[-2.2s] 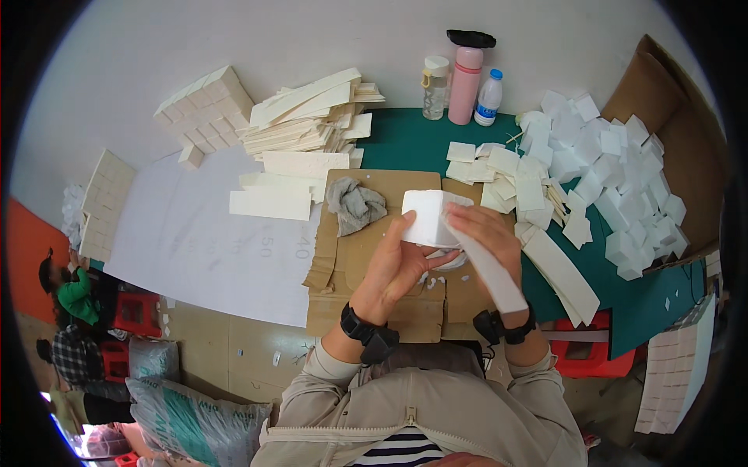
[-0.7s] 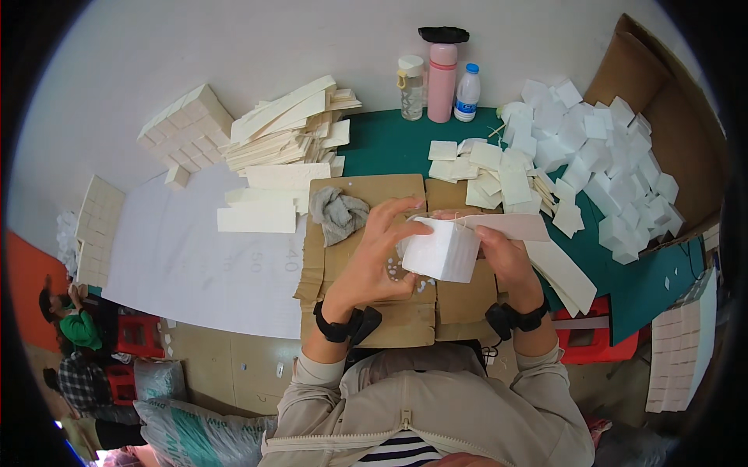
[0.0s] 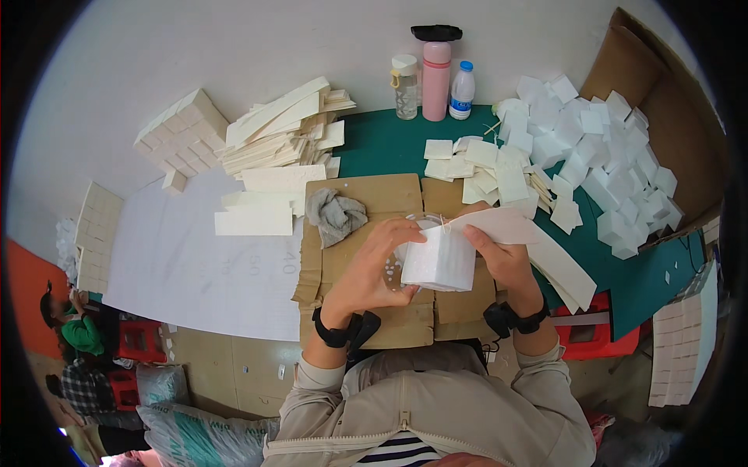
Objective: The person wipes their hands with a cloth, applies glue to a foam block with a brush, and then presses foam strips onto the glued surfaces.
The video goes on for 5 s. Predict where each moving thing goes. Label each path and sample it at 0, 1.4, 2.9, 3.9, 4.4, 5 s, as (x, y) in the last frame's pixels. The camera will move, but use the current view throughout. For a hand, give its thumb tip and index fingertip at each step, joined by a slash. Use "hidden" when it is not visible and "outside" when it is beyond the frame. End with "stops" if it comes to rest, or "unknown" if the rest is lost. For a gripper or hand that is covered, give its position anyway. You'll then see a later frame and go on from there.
white foam block: (439, 258) (426, 248) (417, 235) (427, 242) (428, 249) (432, 258)
cream textured strip: (491, 225) (467, 234) (462, 196) (447, 232) (453, 243) (484, 202)
left hand: (411, 289)/(422, 241) (408, 278)/(411, 234) (401, 272)/(392, 220) (412, 280)/(406, 231) (411, 285)/(409, 231) (407, 290)/(410, 231)
right hand: (464, 232)/(459, 223) (459, 226)/(449, 208) (498, 276)/(498, 263) (465, 257)/(452, 242) (467, 257)/(458, 242) (472, 224)/(466, 216)

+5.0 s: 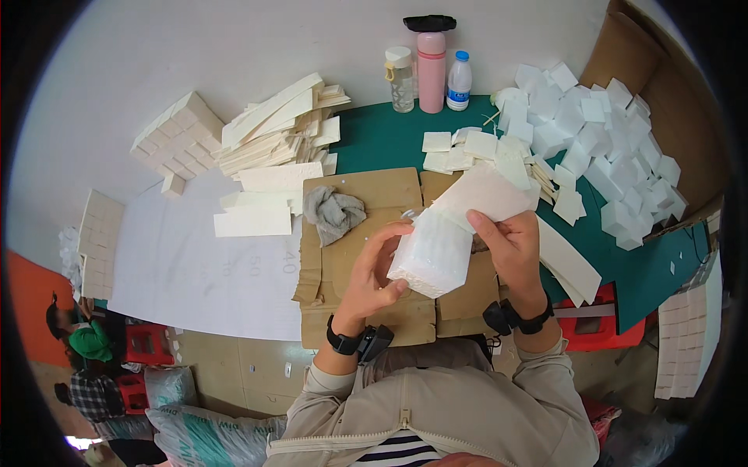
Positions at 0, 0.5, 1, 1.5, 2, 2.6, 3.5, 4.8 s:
white foam block: (431, 255) (436, 256) (436, 257) (429, 247) (427, 245) (430, 247) (427, 237) (413, 243)
cream textured strip: (483, 196) (477, 201) (473, 201) (445, 239) (441, 235) (446, 237) (437, 255) (416, 254)
right hand: (471, 219)/(464, 211) (470, 220)/(465, 216) (465, 219)/(462, 217) (457, 242)/(447, 224) (459, 257)/(442, 235) (463, 266)/(447, 243) (446, 246)/(448, 223) (429, 252)/(441, 230)

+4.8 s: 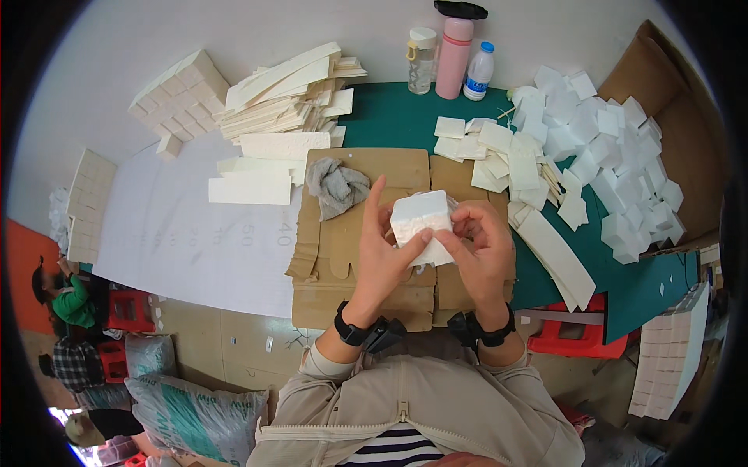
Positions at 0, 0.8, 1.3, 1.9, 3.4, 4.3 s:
white foam block: (423, 226) (415, 224) (419, 225) (424, 229) (431, 241) (423, 232)
cream textured strip: (425, 238) (417, 231) (421, 237) (423, 245) (428, 256) (420, 261)
left hand: (429, 230)/(382, 177) (420, 222)/(377, 173) (429, 232)/(382, 171) (438, 252)/(380, 170) (442, 265)/(392, 180) (424, 264)/(390, 181)
right hand: (439, 238)/(455, 217) (441, 257)/(451, 223) (453, 247)/(458, 231) (440, 237)/(456, 197) (447, 247)/(469, 202) (436, 265)/(458, 196)

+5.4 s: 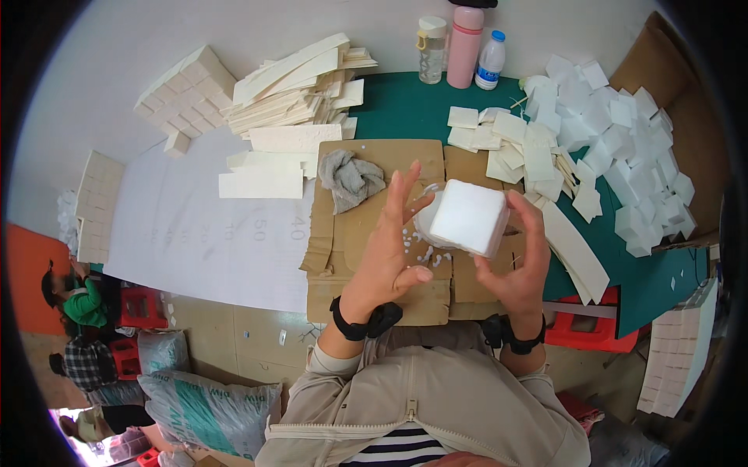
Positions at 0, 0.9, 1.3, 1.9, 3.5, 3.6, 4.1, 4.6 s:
white foam block: (470, 218) (459, 214) (458, 228) (477, 208) (482, 215) (481, 214) (472, 213) (466, 220)
cream textured strip: (496, 233) (460, 208) (457, 225) (477, 204) hidden hidden (466, 239) (462, 244)
left hand: (432, 282)/(392, 165) (351, 184)/(398, 162) (375, 180)/(413, 168) (342, 213)/(391, 160) (338, 171)/(342, 154) (343, 170)/(348, 149) (276, 164)/(372, 147) (374, 210)/(400, 173)
right hand: (481, 254)/(511, 194) (485, 242)/(468, 240) (479, 263)/(459, 268) (503, 238)/(484, 226) (490, 254)/(522, 200) (488, 254)/(521, 199) (481, 249)/(510, 187) (475, 253)/(505, 192)

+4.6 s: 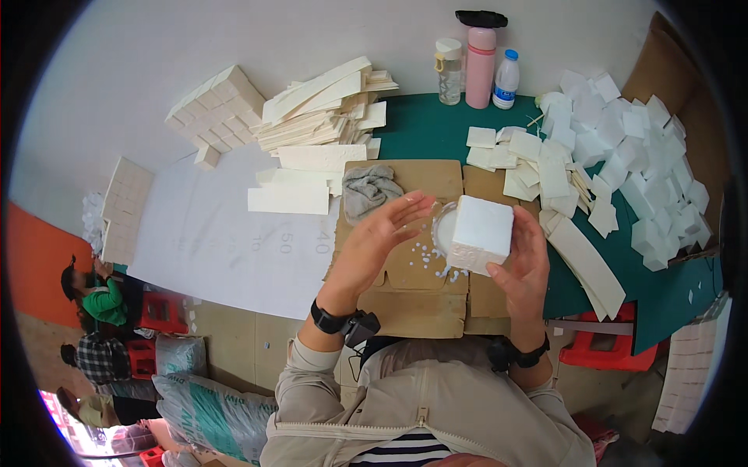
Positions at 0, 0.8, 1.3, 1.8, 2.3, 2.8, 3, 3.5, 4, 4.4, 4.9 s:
white foam block: (480, 235) (424, 231) (416, 233) (408, 236) (412, 237) stops
cream textured strip: (476, 258) (431, 257) (425, 258) (416, 260) (420, 262) (424, 265) (423, 263) (396, 253) stops
glue brush: hidden (495, 241) (487, 236) (523, 231) (515, 242) (516, 236) (522, 237) (522, 242) (533, 240) (527, 243) (524, 241)
left hand: (391, 223)/(418, 191) (423, 258)/(396, 208) (417, 260)/(388, 210) (411, 262)/(379, 212) unknown
right hand: (488, 267)/(517, 208) (514, 264)/(524, 242) (487, 243)/(492, 227) (542, 227)/(542, 220) (530, 245)/(533, 227) (532, 239)/(534, 224) (539, 232)/(540, 224) (545, 235)/(544, 231) (556, 232)/(554, 232) (547, 234)/(547, 235) (542, 234)/(544, 232)

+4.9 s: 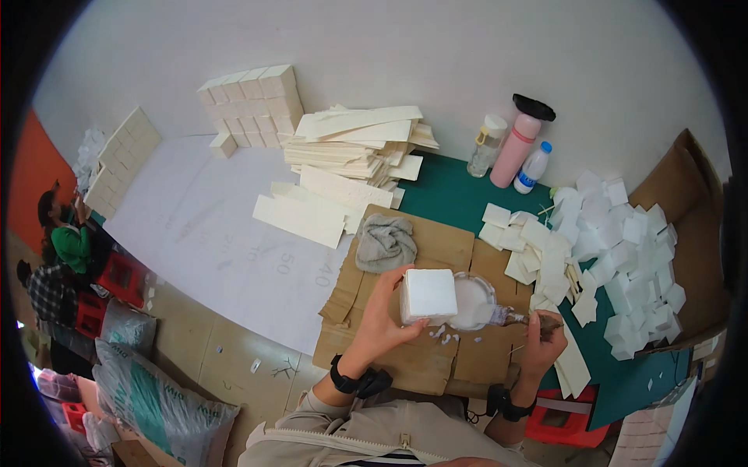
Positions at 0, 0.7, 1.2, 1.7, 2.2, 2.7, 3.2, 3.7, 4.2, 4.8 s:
white foam block: (428, 295) (433, 299) (435, 300) (431, 301) (423, 292) (433, 292) (447, 292) (448, 292) (456, 302) (449, 300)
cream textured strip: (406, 300) (434, 323) (435, 326) (432, 326) (423, 316) (411, 293) (427, 291) (428, 293) (436, 301) (426, 298)
glue brush: (517, 318) (511, 311) (509, 312) (513, 315) (513, 315) (529, 302) (529, 301) (511, 304) (511, 295) (527, 299)
left hand: (422, 321)/(411, 266) (426, 325)/(415, 266) (427, 327)/(416, 267) (424, 327)/(413, 268) (417, 318)/(402, 261) (424, 315)/(414, 259) (437, 315)/(433, 264) (441, 318)/(434, 266) (444, 326)/(446, 275) (439, 322)/(438, 273)
right hand: (535, 314)/(537, 313) (532, 315)/(536, 303) (528, 314)/(533, 303) (530, 317)/(535, 308) (530, 314)/(535, 311) (559, 305)/(556, 303) (567, 302)/(558, 297) (547, 299)/(540, 295) (549, 292)/(542, 288) (559, 295)/(553, 293)

